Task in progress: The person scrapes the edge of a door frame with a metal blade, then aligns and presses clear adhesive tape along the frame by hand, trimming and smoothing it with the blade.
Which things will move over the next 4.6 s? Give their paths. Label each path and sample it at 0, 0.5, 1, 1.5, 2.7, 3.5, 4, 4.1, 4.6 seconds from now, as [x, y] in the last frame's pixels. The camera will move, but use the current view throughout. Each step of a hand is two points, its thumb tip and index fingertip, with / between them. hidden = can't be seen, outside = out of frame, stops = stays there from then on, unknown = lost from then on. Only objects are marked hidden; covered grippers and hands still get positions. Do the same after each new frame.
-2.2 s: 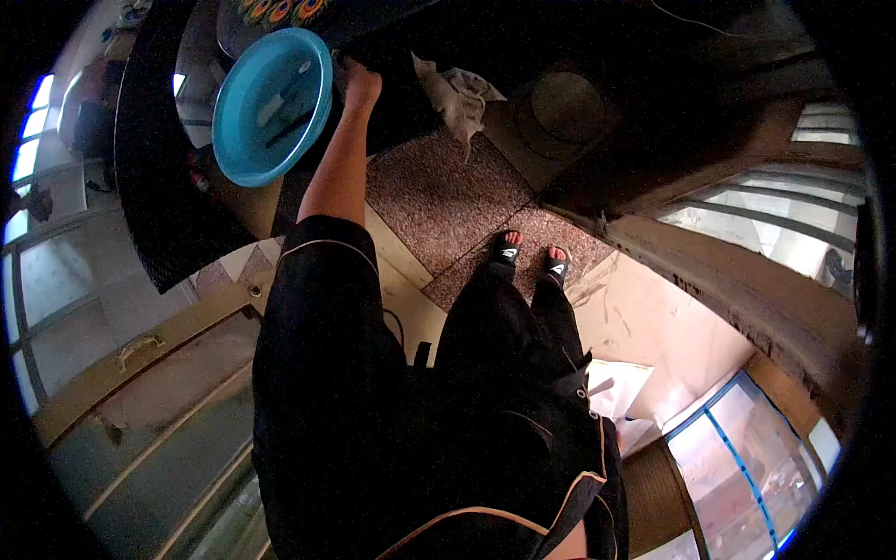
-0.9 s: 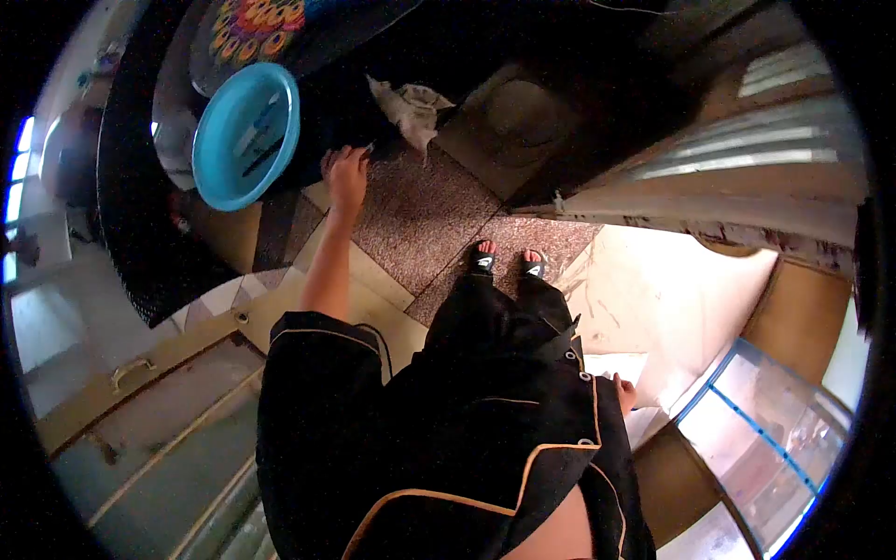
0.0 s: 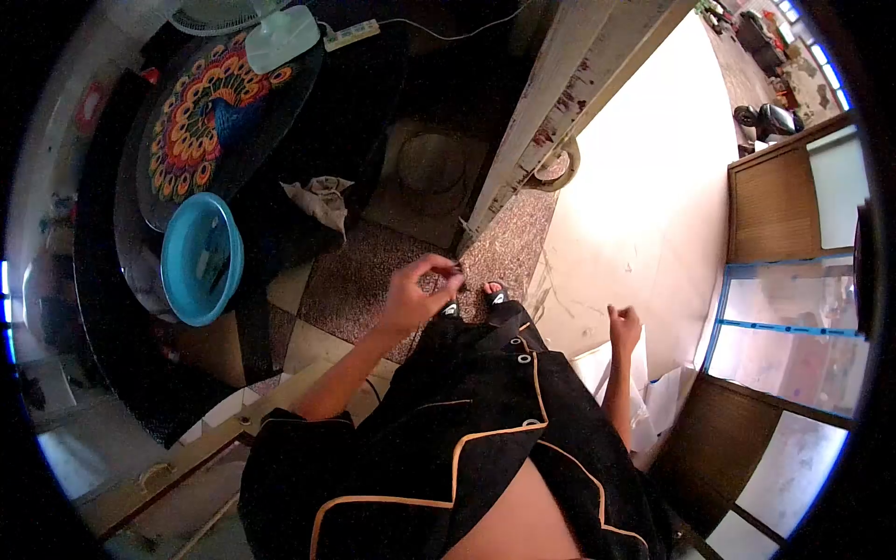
flat metal blade: [458, 274] [575, 294] [626, 317] [613, 341] [695, 333] hidden hidden hidden hidden
left hand: [456, 275]/[449, 268] [569, 291]/[558, 282] [621, 321]/[621, 309] [603, 344]/[604, 333] [676, 519]/[690, 494] unknown
right hand: [609, 309]/[618, 315] [691, 312]/[692, 303] [638, 327]/[635, 324] [702, 315]/[716, 304] [672, 294]/[671, 283] unknown

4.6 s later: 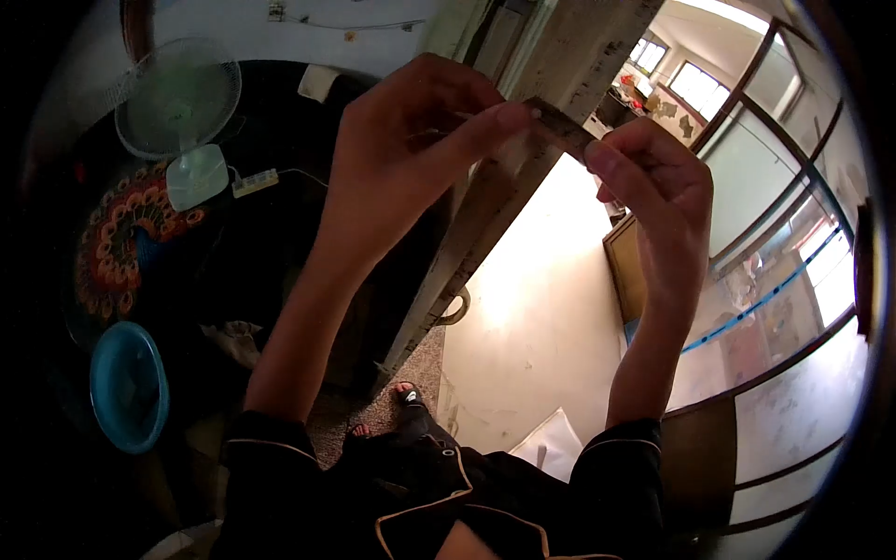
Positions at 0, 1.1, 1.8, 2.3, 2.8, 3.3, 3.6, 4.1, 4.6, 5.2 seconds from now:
flat metal blade: [564, 130] [646, 203] [660, 219] [660, 224] [663, 236] [664, 219] [680, 218] [677, 213] [694, 195] [690, 200]
left hand: [523, 129]/[495, 109] [612, 187]/[606, 179] [629, 205]/[619, 191] [632, 207]/[624, 196] [627, 225]/[626, 202] [642, 198]/[625, 199] [659, 190]/[639, 201] [657, 214]/[628, 209] [671, 182]/[646, 197] [667, 181]/[643, 194]
right hand: [594, 154]/[594, 152] [667, 222]/[648, 213] [685, 224]/[657, 229] [665, 236]/[664, 232] [670, 245]/[680, 244] [687, 219]/[681, 250] [700, 215]/[695, 248] [706, 220]/[688, 253] [720, 205]/[704, 233] [715, 209]/[697, 234]

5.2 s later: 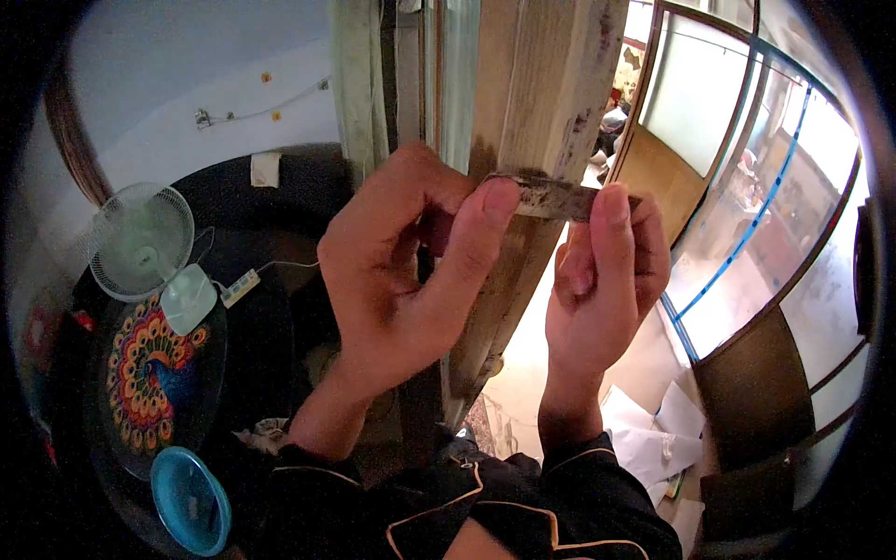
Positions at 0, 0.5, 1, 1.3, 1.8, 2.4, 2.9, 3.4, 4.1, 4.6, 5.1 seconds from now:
flat metal blade: [560, 199] [565, 155] [572, 151] [569, 167] [579, 91] [593, 22] [606, 8] outside outside outside hidden
left hand: [502, 199]/[475, 234] [495, 146]/[476, 196] [512, 134]/[485, 194] [516, 153]/[483, 202] [499, 93]/[479, 156] [505, 19]/[488, 89] outside/[501, 53] outside outside/[530, 4] outside unknown
right hand: [616, 184]/[600, 231] [636, 131]/[633, 188] [630, 133]/[640, 180] [635, 139]/[632, 197] [637, 106]/[632, 136] [671, 38]/[664, 96] outside/[673, 43] outside outside/[693, 31] outside unknown

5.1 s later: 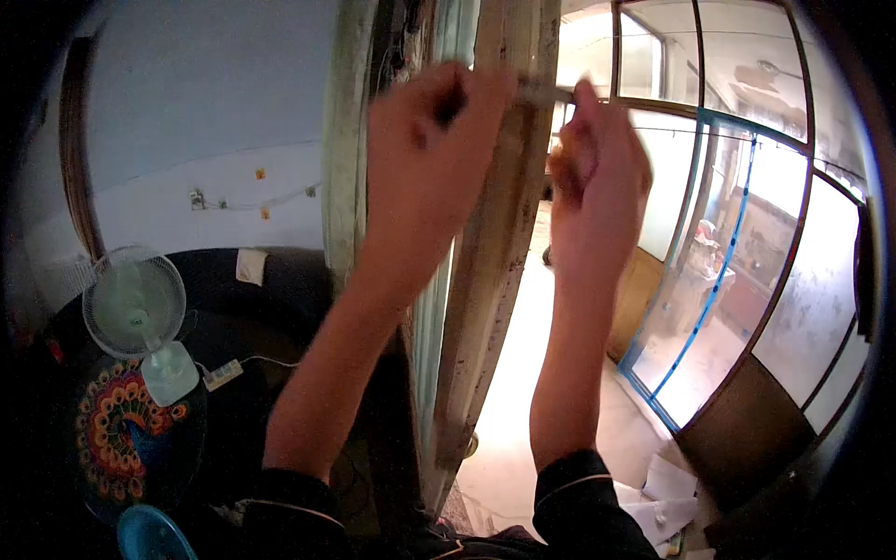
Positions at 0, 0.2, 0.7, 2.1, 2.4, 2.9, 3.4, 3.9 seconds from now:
flat metal blade: [549, 92] [541, 151] [539, 124] [576, 118] [580, 116] [580, 106] [576, 100] [587, 108]
left hand: [509, 87]/[504, 125] [499, 140]/[487, 187] [496, 116]/[483, 159] [508, 146]/[531, 121] [515, 144]/[537, 118] [519, 134]/[537, 113] [505, 122]/[528, 109] [515, 101]/[526, 78]
right hand: [594, 96]/[586, 134] [586, 138]/[576, 158] [588, 115]/[579, 168] [618, 106]/[608, 154] [622, 105]/[614, 158] [623, 96]/[613, 133] [625, 90]/[608, 135] [622, 103]/[614, 160]

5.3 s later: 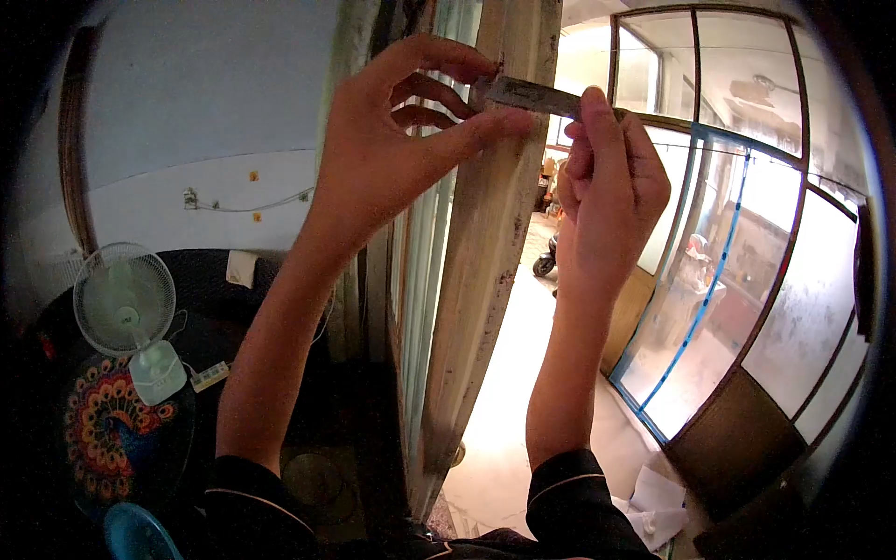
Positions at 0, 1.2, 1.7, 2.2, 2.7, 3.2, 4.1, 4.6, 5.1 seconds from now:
flat metal blade: [549, 101] [570, 49] [561, 50] [564, 47] [590, 115] [597, 127] [618, 154] [628, 168] [628, 152]
left hand: [505, 119]/[480, 71] [522, 53]/[507, 31] [526, 12]/[528, 1] [561, 13]/[540, 2] unknown
right hand: [598, 101]/[574, 136] [607, 47]/[583, 76] [609, 55]/[589, 81] [604, 55]/[588, 76] [622, 110]/[611, 138] [641, 121]/[623, 158] [659, 149]/[643, 182] [666, 165]/[653, 197] [665, 149]/[655, 190]

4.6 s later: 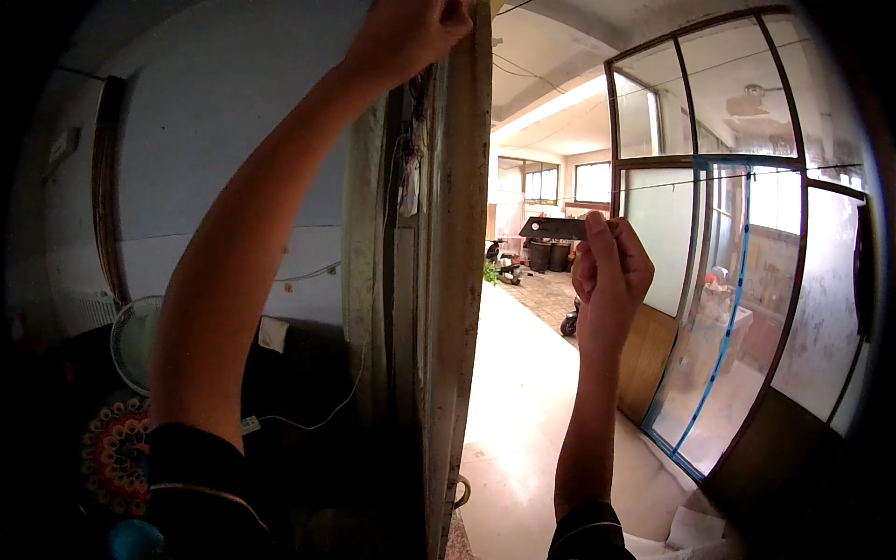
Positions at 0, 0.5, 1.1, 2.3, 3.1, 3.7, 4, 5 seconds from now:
flat metal blade: [563, 228] [561, 215] [550, 210] [538, 281] [527, 323] [531, 342] [533, 345] [526, 363]
left hand: [455, 5]/[447, 0] [373, 47]/[395, 33] [457, 9]/[449, 20] outside outside outside outside outside
right hand: [596, 218]/[588, 247] [594, 204]/[589, 241] [580, 200]/[572, 228] [556, 269]/[554, 292] [543, 311]/[545, 331] [546, 332]/[546, 351] [547, 333]/[546, 353] [540, 352]/[544, 369]

